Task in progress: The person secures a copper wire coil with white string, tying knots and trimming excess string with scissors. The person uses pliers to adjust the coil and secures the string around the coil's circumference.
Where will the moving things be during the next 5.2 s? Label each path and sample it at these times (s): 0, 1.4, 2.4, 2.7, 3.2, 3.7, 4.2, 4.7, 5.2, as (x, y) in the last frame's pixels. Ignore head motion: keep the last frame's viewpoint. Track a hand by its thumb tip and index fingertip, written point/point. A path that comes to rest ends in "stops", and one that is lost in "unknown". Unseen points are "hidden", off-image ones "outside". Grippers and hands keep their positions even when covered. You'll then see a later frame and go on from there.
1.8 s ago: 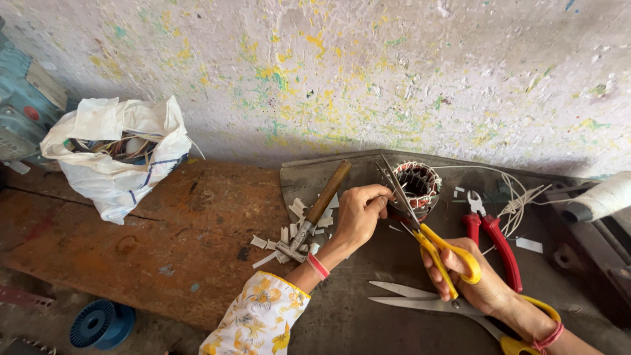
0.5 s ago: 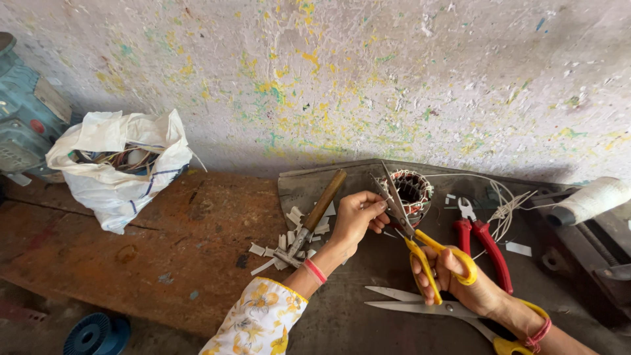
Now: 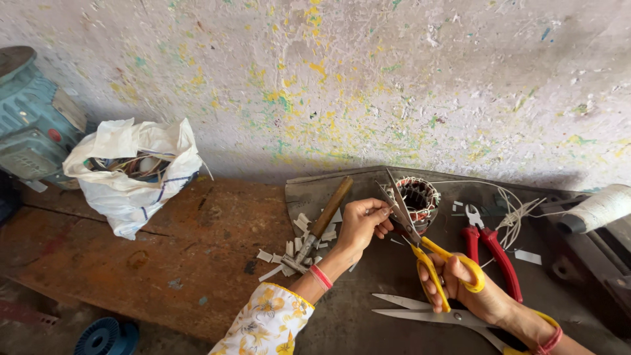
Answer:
right hand: (459, 256)/(425, 277) (468, 257)/(424, 280) (456, 258)/(425, 280) (449, 269)/(425, 282) (431, 274)/(426, 283) (444, 270)/(426, 280) (451, 265)/(424, 280) (445, 263)/(420, 276) (429, 266)/(423, 276)

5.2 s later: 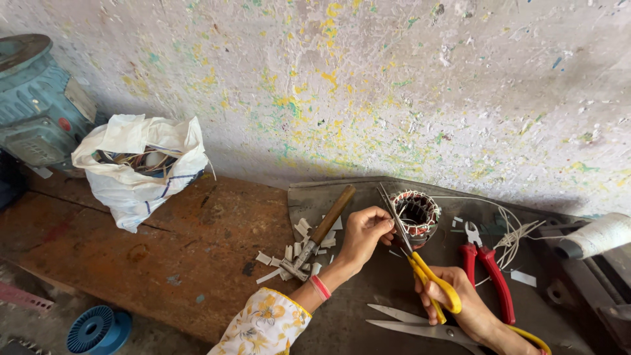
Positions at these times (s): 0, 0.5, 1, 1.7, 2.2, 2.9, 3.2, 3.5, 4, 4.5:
yellow-handled scissors: (412, 255) (413, 257) (418, 256) (417, 259) (420, 260) (423, 269) stops
left hand: (392, 220)/(394, 223) (394, 220)/(395, 223) (394, 219)/(397, 225) (387, 218)/(391, 226) (389, 218)/(392, 227) (381, 214)/(386, 221) (384, 215)/(390, 223) (392, 216)/(394, 224) (386, 213)/(390, 219) (383, 211)/(387, 218)
right hand: (427, 283)/(420, 292) (419, 292)/(417, 296) (460, 282)/(415, 292) (449, 287)/(429, 298) (459, 285)/(426, 297) (451, 298)/(436, 308) (433, 302)/(433, 309) (433, 305)/(434, 312) (460, 291)/(435, 306) (455, 295)/(436, 309)

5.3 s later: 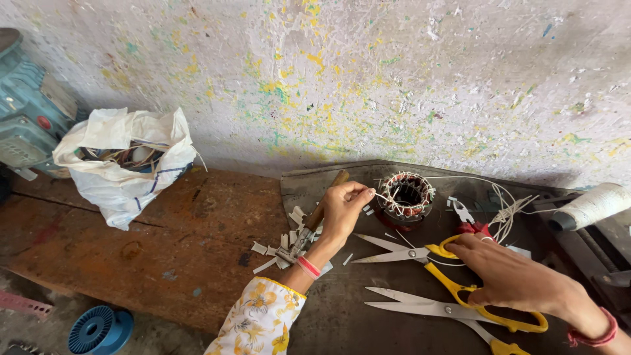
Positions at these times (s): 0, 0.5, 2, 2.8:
white binding string: (383, 196) (380, 195) (392, 197) (412, 178)
left hand: (373, 190)/(372, 192) (374, 190)/(376, 194) (382, 192)/(383, 199) (372, 188)/(373, 193)
right hand: (464, 297)/(441, 239) (384, 198)/(391, 185) (410, 180)/(417, 180) (437, 162)/(441, 160)

